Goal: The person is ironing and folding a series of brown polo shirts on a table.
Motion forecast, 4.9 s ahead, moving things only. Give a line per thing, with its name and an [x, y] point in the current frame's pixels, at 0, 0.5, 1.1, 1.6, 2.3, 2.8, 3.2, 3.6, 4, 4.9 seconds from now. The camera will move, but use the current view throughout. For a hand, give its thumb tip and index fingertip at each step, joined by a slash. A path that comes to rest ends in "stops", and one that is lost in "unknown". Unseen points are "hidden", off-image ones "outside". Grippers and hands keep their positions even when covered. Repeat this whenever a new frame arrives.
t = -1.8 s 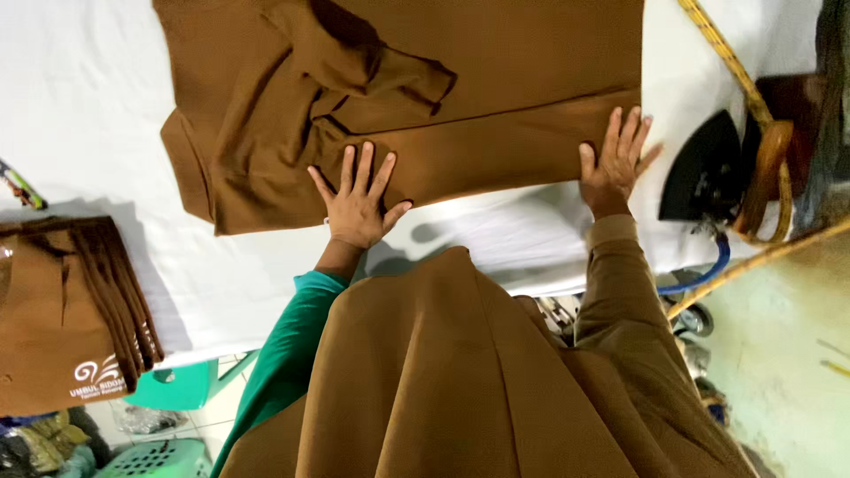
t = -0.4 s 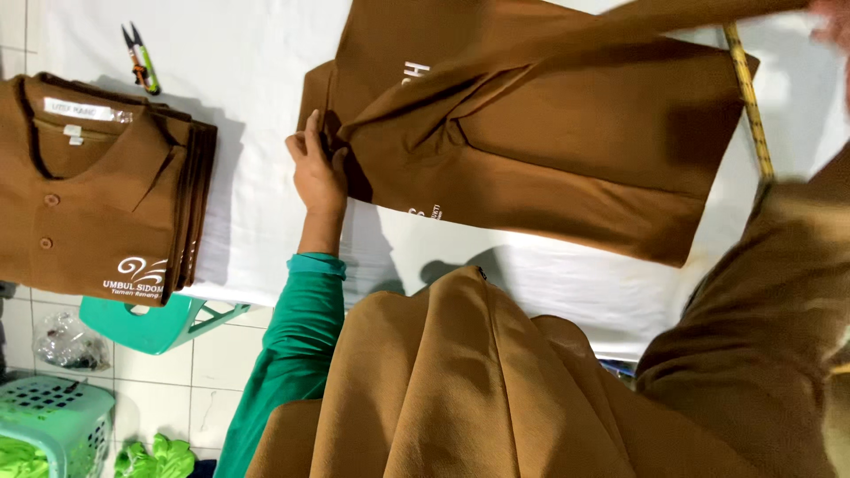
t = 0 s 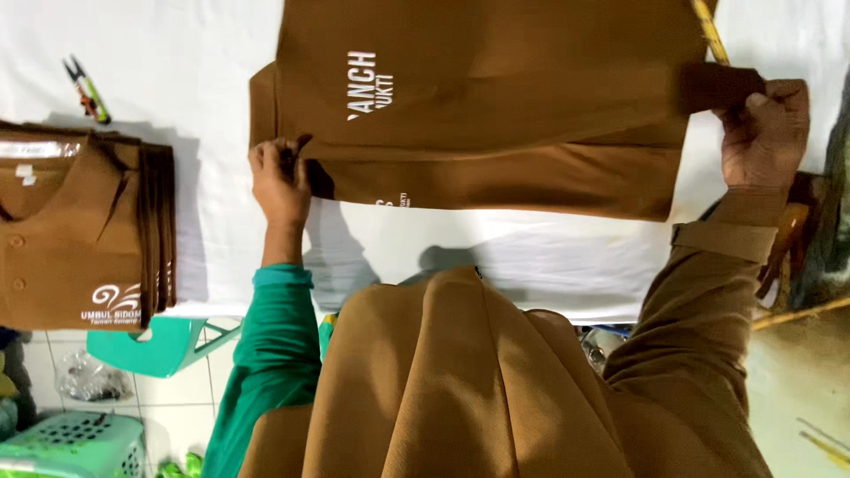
brown long-sleeved polo shirt: [485, 106] [487, 100] [485, 91] [490, 96] [486, 93] [485, 93] [483, 101] [489, 107] [487, 106] [499, 90]
left hand: [298, 162]/[290, 149] [298, 178]/[304, 174] [359, 168]/[322, 139] [393, 147]/[374, 100] [463, 132]/[450, 85] [460, 145]/[447, 93] [468, 157]/[449, 92] [467, 159]/[444, 90] [364, 166]/[329, 125] [314, 6]/outside
right hand: [748, 102]/[765, 99] [667, 187]/[665, 176] [429, 112]/[443, 121] [452, 65]/[453, 51] [632, 174]/[641, 180] [667, 162]/[675, 153] [662, 157]/[662, 158] [612, 157]/[650, 133] [598, 153]/[640, 133] [619, 25]/[616, 12]

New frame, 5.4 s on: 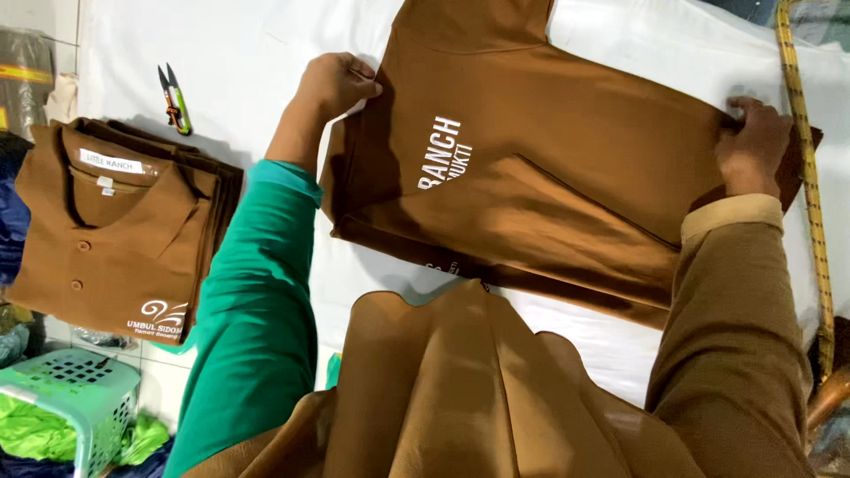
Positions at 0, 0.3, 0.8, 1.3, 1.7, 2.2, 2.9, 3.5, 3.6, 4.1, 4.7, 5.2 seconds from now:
brown long-sleeved polo shirt: [551, 166] [545, 173] [532, 199] [518, 183] [536, 219] [547, 221] [554, 233] [549, 229] [553, 230] [545, 235] [536, 298] [550, 295]
left hand: [378, 92]/[368, 82] [368, 95]/[378, 69] [367, 97]/[373, 97] [369, 102]/[378, 94] [359, 100]/[377, 105] [461, 173]/[459, 122] [460, 183]/[459, 125] [449, 175]/[449, 135] [420, 152]/[425, 133] [381, 282]/[372, 274] [447, 344]/[441, 292] [446, 343]/[454, 337]
right hand: [733, 132]/[725, 105] [745, 161]/[735, 134] [696, 283]/[712, 242] [528, 42]/[528, 17] [442, 296]/[426, 279] [409, 283]/[405, 273] [724, 304]/[738, 304] [707, 238]/[756, 231] [672, 237]/[676, 222] [419, 271]/[419, 264] [464, 346]/[477, 324] [501, 400]/[494, 387]

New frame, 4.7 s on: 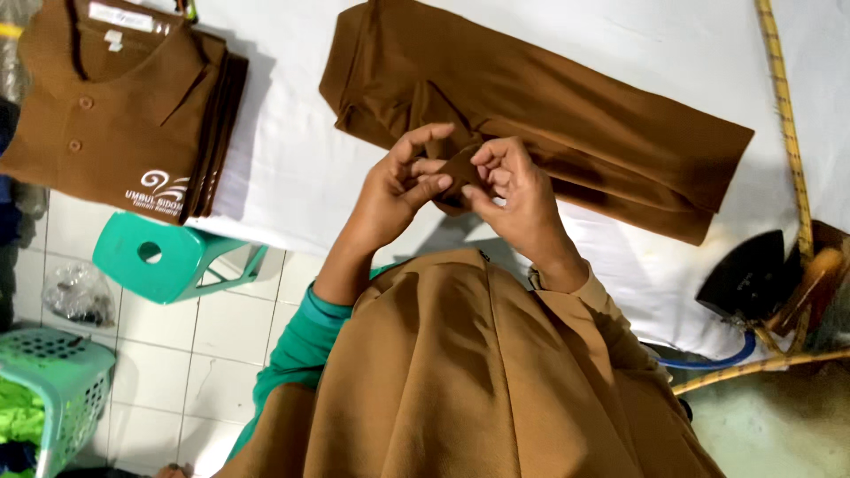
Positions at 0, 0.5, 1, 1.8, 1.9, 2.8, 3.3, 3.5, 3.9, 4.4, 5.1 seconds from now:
brown long-sleeved polo shirt: [538, 119] [551, 116] [554, 112] [570, 104] [569, 108] [560, 124] [536, 138] [547, 128] [543, 129] [549, 122] [551, 129]
left hand: [453, 181]/[447, 127] [450, 189]/[459, 175] [393, 48]/[413, 22] [371, 8]/[384, 10] outside [375, 61]/[381, 43] [354, 44]/[359, 54] [362, 43]/[339, 24] [363, 59]/[347, 61] [348, 3]/[341, 3] [387, 14]/[380, 15]
right hand: [469, 190]/[481, 159] [506, 232]/[498, 229] [482, 217]/[493, 213] [614, 303]/[655, 329] [549, 264]/[570, 284] [662, 239]/[654, 235] [602, 240]/[596, 242] [652, 193]/[654, 184] [658, 177]/[658, 171] [680, 174]/[673, 160] [695, 156]/[732, 137]

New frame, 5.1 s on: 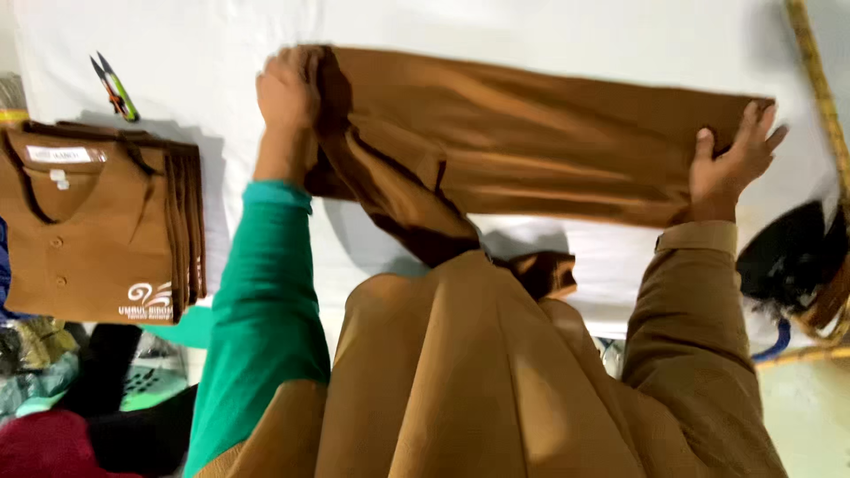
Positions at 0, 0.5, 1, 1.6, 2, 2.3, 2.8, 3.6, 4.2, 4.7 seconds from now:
brown long-sleeved polo shirt: [525, 142] [524, 173] [518, 151] [513, 155] [519, 151] [512, 149] [510, 143] [516, 147] [520, 146] [529, 146]
left hand: [319, 59]/[315, 59] [325, 163]/[327, 155] [296, 93]/[304, 85] [311, 100]/[321, 84] [329, 85]/[320, 84] [335, 93]/[322, 73] [472, 201]/[423, 124] [499, 125]/[501, 95] [374, 78]/[337, 36] [378, 75]/[336, 31]
right hand: [702, 135]/[745, 107] [583, 269]/[587, 270] [557, 267]/[557, 257] [779, 329]/[797, 340] [743, 165]/[728, 169] [717, 162]/[732, 142] [633, 150]/[675, 121] [603, 151]/[618, 120] [630, 146]/[669, 106] [622, 128]/[631, 91]

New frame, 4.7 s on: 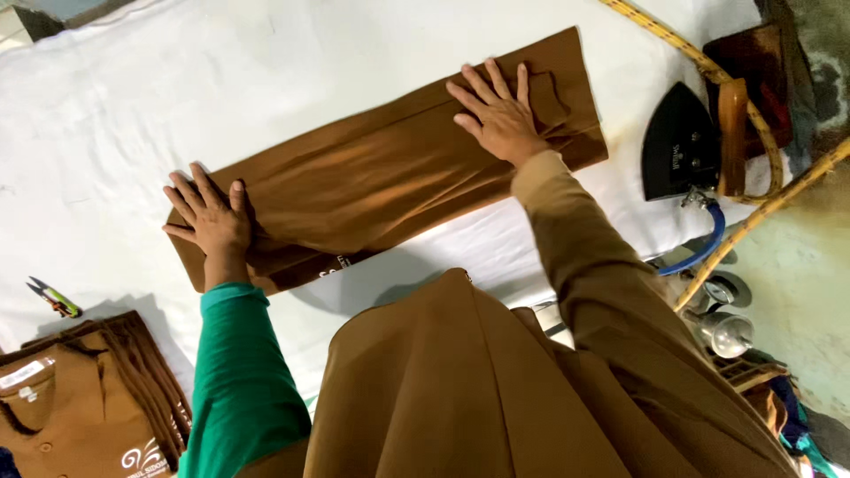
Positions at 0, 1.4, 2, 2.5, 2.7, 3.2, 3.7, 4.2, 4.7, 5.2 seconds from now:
brown long-sleeved polo shirt: [392, 169] [329, 202] [335, 204] [348, 195] [354, 192] [363, 191] [369, 188] [384, 182] [386, 182] [305, 209]
black steam iron with wooden handle: [693, 143] [293, 210] [344, 251] [351, 170] [387, 202] [468, 137] [619, 115] [669, 129] stops
left hand: [238, 179]/[193, 163] [231, 305]/[229, 312] [221, 307]/[210, 311] [336, 251]/[292, 226] [322, 252]/[284, 230] [344, 242]/[306, 217] [346, 240]/[310, 215] [472, 203]/[452, 152] [534, 187]/[517, 141] [339, 170]/[390, 150]
right hand: [456, 114]/[448, 83] [296, 205]/[278, 160] [352, 263]/[339, 236] [355, 170]/[343, 158] [397, 207]/[392, 197] [483, 136]/[476, 128] [641, 112]/[655, 101] [680, 106]/[762, 71] [569, 120]/[594, 101] [394, 198]/[397, 157]

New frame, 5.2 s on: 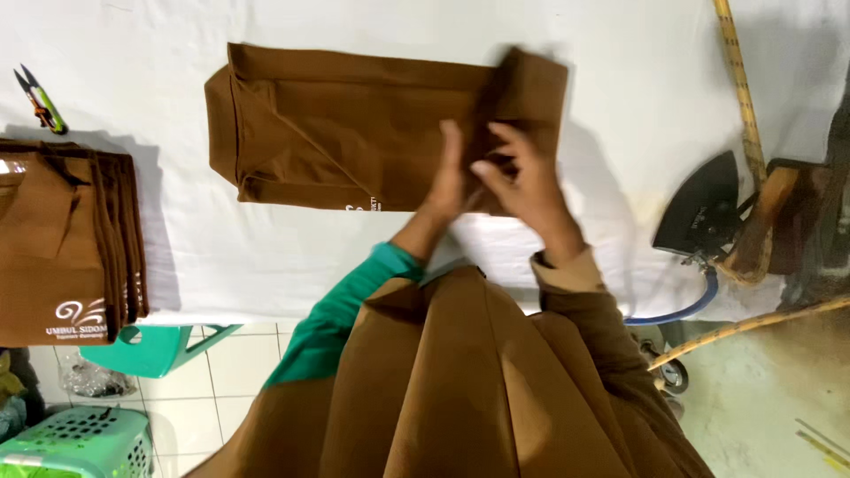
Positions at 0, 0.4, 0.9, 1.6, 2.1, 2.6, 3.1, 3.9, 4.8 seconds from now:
brown long-sleeved polo shirt: [392, 133] [384, 137] [386, 134] [389, 137] [389, 136] [301, 127] [289, 131] [290, 131] [284, 140]
left hand: [464, 108]/[495, 114] [441, 119]/[451, 130] [430, 138]/[421, 102] [480, 124]/[456, 73] [513, 218]/[519, 152] [245, 173]/[269, 149] [218, 170]/[210, 160] [282, 119]/[243, 80] [246, 187]/[233, 195]
right hand: [483, 162]/[503, 124] [503, 142]/[525, 105] [502, 101]/[521, 67] [536, 218]/[558, 196] [535, 185]/[545, 187] [347, 156]/[341, 114] [324, 167]/[320, 123] [336, 44]/[354, 30] [249, 86]/[248, 68]

